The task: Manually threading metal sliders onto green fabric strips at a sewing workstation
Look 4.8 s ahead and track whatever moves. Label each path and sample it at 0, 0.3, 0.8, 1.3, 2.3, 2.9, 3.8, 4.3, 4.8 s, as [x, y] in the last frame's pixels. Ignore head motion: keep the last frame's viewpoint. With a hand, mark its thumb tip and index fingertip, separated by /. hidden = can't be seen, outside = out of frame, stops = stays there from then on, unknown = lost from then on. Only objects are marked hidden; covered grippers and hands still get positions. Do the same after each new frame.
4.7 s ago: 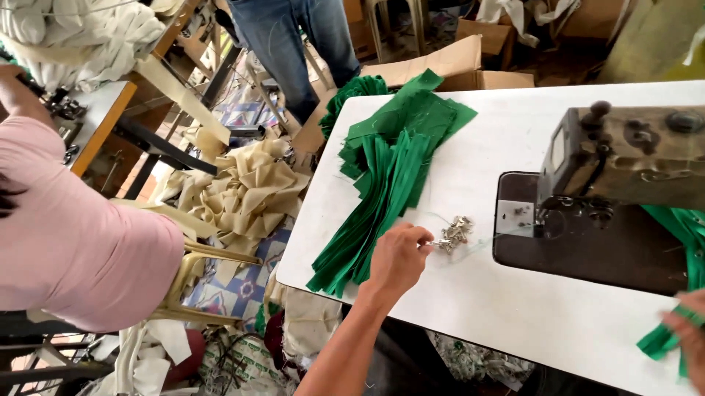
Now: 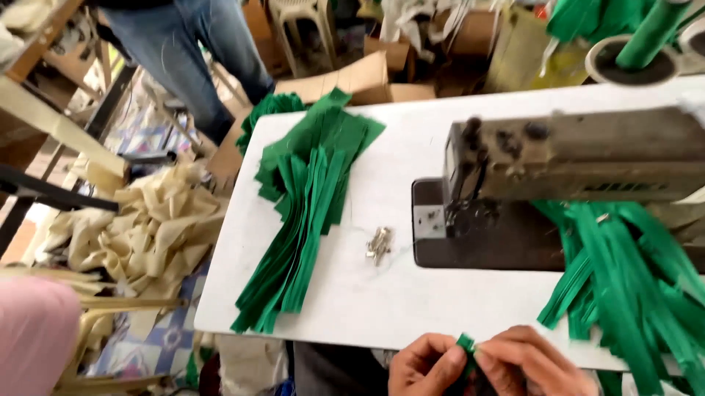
green zipper strip: [466, 348] [469, 349] [464, 351] [464, 353] [454, 357] [453, 363] [460, 376] [459, 369] [464, 356]
small metal zipper slider: hidden [481, 347] [498, 346] [486, 361] [477, 356] [478, 367] [471, 380] [471, 377] [500, 362]
left hand: [460, 348]/[465, 355] [475, 355]/[479, 356] [460, 357]/[460, 359] [465, 359]/[462, 362] [457, 360]/[462, 358] [456, 366]/[457, 365] [463, 375]/[463, 372] [464, 369]/[463, 372] [473, 357]/[469, 360]
right hand: [477, 351]/[476, 348] [486, 351]/[486, 356] [501, 356]/[496, 337] [486, 362]/[494, 366] [481, 361]/[483, 354] [484, 370]/[486, 366] [476, 388]/[468, 382] [479, 383]/[471, 368] [514, 368]/[506, 359]

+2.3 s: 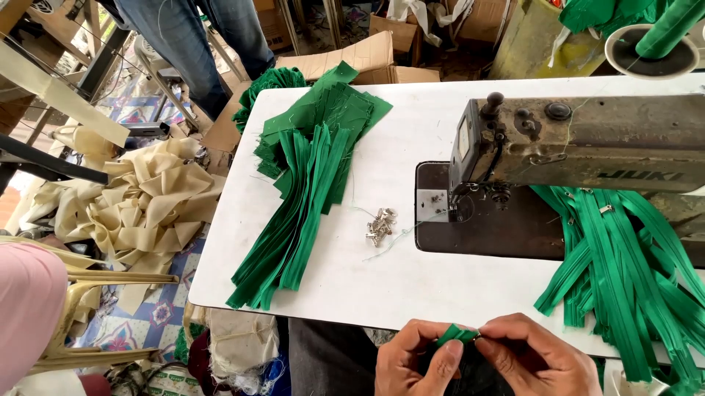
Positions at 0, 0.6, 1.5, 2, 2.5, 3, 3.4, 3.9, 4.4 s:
green zipper strip: [455, 335] [452, 342] [457, 354] [456, 348] [463, 335] [459, 347] stops
small metal zipper slider: [477, 335] [476, 346] [469, 358] [469, 356] [498, 342] [486, 346] stops
left hand: [458, 338]/[463, 336] [455, 344]/[456, 344] [460, 353]/[461, 351] [462, 348]/[460, 351] [472, 336]/[467, 339] [465, 350]/[459, 353] [463, 351]/[456, 357] [464, 354]/[459, 357] [464, 354]/[462, 358]
right hand: [480, 340]/[483, 333] [482, 349]/[484, 345] [473, 366]/[466, 361] [476, 362]/[469, 348] [512, 348]/[504, 340] [497, 343]/[479, 339] [494, 343]/[477, 338] [487, 348]/[478, 342] [487, 351]/[476, 349]

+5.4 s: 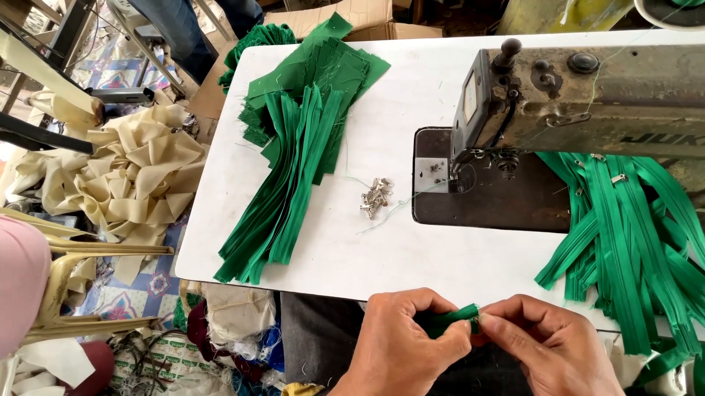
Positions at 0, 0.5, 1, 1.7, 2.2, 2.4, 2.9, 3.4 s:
green zipper strip: [457, 317] [458, 314] [461, 314] [469, 317] [461, 327] [461, 330] [468, 336] [468, 335]
left hand: [466, 324]/[461, 332] [469, 319]/[465, 330] [469, 322]/[466, 327] [465, 311]/[465, 316] [441, 299]/[441, 309] [446, 315]/[450, 316] [461, 333]/[463, 328] [460, 333]/[461, 329]

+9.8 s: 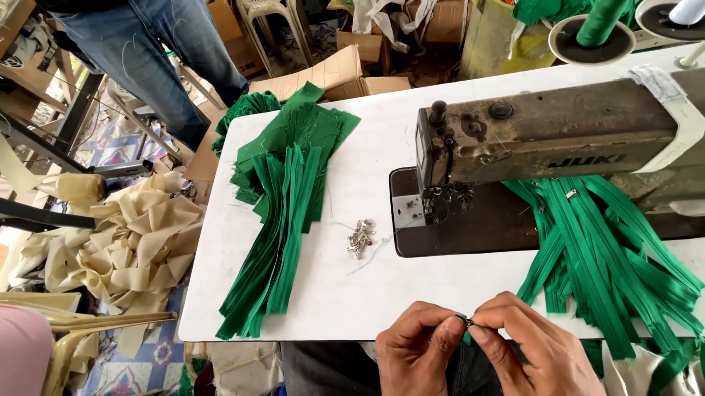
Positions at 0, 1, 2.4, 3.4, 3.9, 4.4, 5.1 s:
green zipper strip: [465, 328] [439, 346] [461, 347] [460, 319] [441, 343] [461, 338] [477, 338]
small metal zipper slider: [468, 321] [477, 333] hidden [470, 320] [477, 326] [467, 324] [458, 316]
left hand: [460, 317]/[462, 317] [474, 330]/[474, 323] [465, 324]/[469, 320] [469, 326]/[461, 302] [469, 332]/[453, 294] [462, 324]/[437, 290] [451, 306]/[426, 285]
right hand: [476, 330]/[471, 321] [484, 334]/[488, 344] [469, 327]/[460, 337] [481, 322]/[479, 323] [487, 331]/[476, 321] [481, 320]/[468, 324] [488, 332]/[481, 331]

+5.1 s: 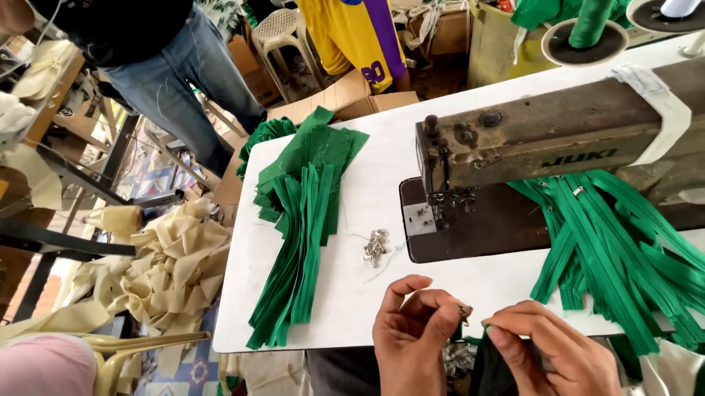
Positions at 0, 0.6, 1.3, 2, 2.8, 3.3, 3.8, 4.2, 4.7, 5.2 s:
green zipper strip: [483, 333] [473, 335] [469, 337] [469, 336] [471, 331] [475, 335] [479, 339] [478, 336] [449, 334] [456, 333]
small metal zipper slider: [463, 314] [464, 320] [468, 325] [468, 318] [469, 319] [472, 327] [468, 323] [466, 319] [459, 318] [461, 307]
left hand: [455, 304]/[431, 286] [455, 308]/[441, 292] [457, 314]/[441, 295] [461, 308]/[438, 295] [463, 308]/[440, 296] [467, 312]/[440, 303] [473, 321]/[440, 313] [460, 302]/[429, 301] [453, 298]/[426, 295] [454, 298]/[431, 289]
right hand: [492, 327]/[486, 327] [483, 330]/[483, 303] [480, 331]/[489, 299] [484, 327]/[492, 304] [485, 328]/[496, 301] [485, 318]/[487, 302] [485, 327]/[490, 307] [477, 317]/[483, 299] [475, 313]/[478, 297] [478, 307]/[481, 296]

